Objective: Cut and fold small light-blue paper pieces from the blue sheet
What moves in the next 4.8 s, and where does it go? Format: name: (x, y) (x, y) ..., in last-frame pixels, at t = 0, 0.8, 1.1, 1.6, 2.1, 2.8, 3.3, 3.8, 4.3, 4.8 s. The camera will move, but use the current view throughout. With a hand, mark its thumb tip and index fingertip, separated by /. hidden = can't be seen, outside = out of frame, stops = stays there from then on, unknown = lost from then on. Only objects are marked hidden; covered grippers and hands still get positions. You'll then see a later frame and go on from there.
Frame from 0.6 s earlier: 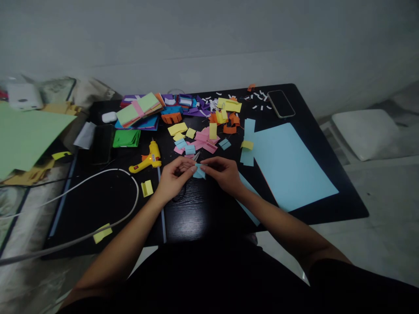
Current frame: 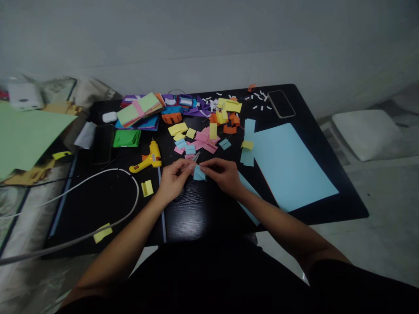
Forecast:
small light-blue folded paper piece: (199, 173) (199, 173) (199, 173) (198, 174) (199, 174) (198, 170) (202, 171) (197, 164) (198, 164) (197, 169)
left hand: (195, 165)/(196, 167) (195, 166)/(196, 170) (196, 166)/(195, 171) (197, 167)/(195, 170) (197, 167)/(195, 170) (192, 164)/(192, 172) (190, 172)/(197, 171) (187, 167)/(193, 165) (191, 167)/(196, 168) (194, 169)/(192, 169)

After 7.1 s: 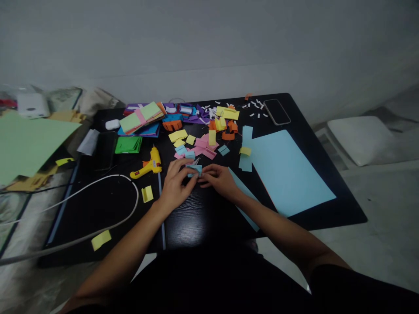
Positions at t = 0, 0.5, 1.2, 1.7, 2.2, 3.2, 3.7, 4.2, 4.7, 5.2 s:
left hand: (196, 174)/(197, 174) (196, 175)/(197, 175) (198, 178)/(200, 174) (197, 178)/(200, 175) (197, 178)/(200, 175) (195, 180)/(200, 179) (195, 180)/(200, 179) (198, 174)/(192, 166) (196, 175)/(192, 168) (192, 171)/(187, 169)
right hand: (198, 174)/(202, 173) (197, 174)/(201, 174) (198, 174)/(201, 175) (197, 175)/(201, 175) (197, 176)/(201, 175) (197, 173)/(201, 175) (198, 174)/(201, 175) (200, 170)/(202, 171) (197, 176)/(199, 171) (199, 172)/(205, 162)

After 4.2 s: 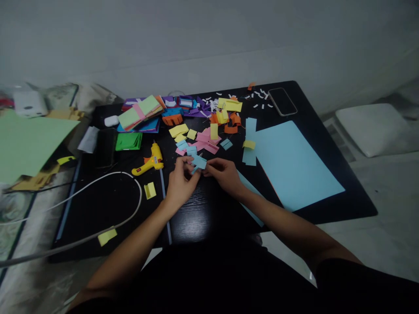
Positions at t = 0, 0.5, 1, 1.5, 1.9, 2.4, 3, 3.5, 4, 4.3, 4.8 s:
left hand: (199, 169)/(192, 161) (198, 170)/(193, 163) (193, 167)/(188, 164) (198, 168)/(193, 173) (199, 170)/(196, 172) (200, 169)/(197, 174) (199, 168)/(198, 172) (199, 168)/(198, 171) (195, 168)/(196, 159) (196, 169)/(195, 163) (196, 170)/(196, 164)
right hand: (201, 165)/(203, 166) (198, 172)/(200, 166) (201, 167)/(206, 157) (201, 169)/(210, 152) (201, 171)/(200, 165) (204, 169)/(201, 170) (202, 171)/(201, 169) (202, 170)/(198, 171) (203, 171)/(201, 173) (200, 171)/(208, 158) (199, 170)/(206, 160)

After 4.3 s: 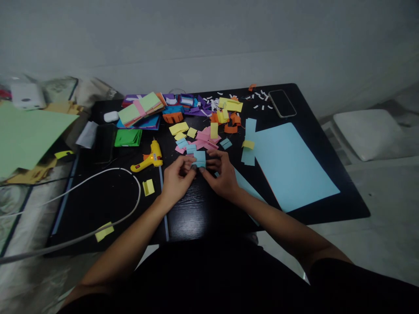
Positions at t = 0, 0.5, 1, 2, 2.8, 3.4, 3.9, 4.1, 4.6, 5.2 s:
right hand: (200, 170)/(209, 157) (199, 169)/(206, 158) (197, 173)/(199, 166) (206, 167)/(204, 163) (201, 167)/(209, 158) (200, 167)/(203, 167) stops

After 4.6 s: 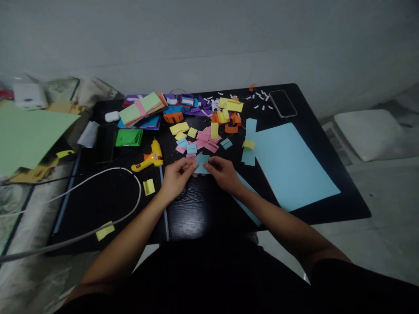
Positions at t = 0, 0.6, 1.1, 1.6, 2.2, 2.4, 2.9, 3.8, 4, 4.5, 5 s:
small light-blue folded paper piece: (202, 164) (199, 163) (198, 162) (202, 163) (198, 166) (200, 172) (200, 174) (200, 173) (201, 173) (203, 174) (203, 166)
left hand: (200, 165)/(198, 166) (200, 165)/(196, 167) (198, 163)/(194, 166) (199, 164)/(197, 166) (197, 167)/(197, 159) (200, 168)/(199, 161) (200, 169)/(199, 168) (197, 168)/(197, 170) (198, 168)/(198, 170) (198, 169)/(197, 171) (201, 174)/(199, 175)
right hand: (202, 164)/(205, 168) (200, 167)/(202, 167) (202, 166)/(202, 162) (202, 164)/(206, 166) (202, 166)/(200, 161) (201, 169)/(202, 162) (201, 169)/(202, 167) (201, 169)/(204, 163) (199, 171)/(203, 163) (202, 164)/(201, 167) (201, 168)/(207, 158)

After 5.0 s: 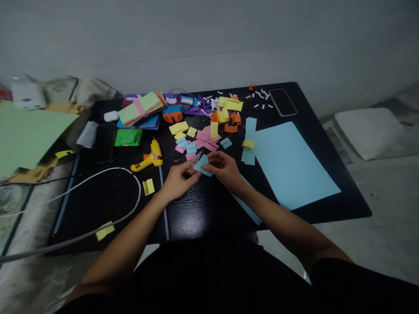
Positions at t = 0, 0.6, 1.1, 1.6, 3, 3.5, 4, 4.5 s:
left hand: (201, 173)/(198, 174) (199, 168)/(197, 164) stops
right hand: (201, 168)/(206, 158) (201, 167)/(200, 163) (200, 168)/(203, 166) (200, 168)/(203, 165) (201, 168)/(204, 164) (202, 166)/(205, 164) (203, 167)/(202, 165) (201, 167)/(204, 162)

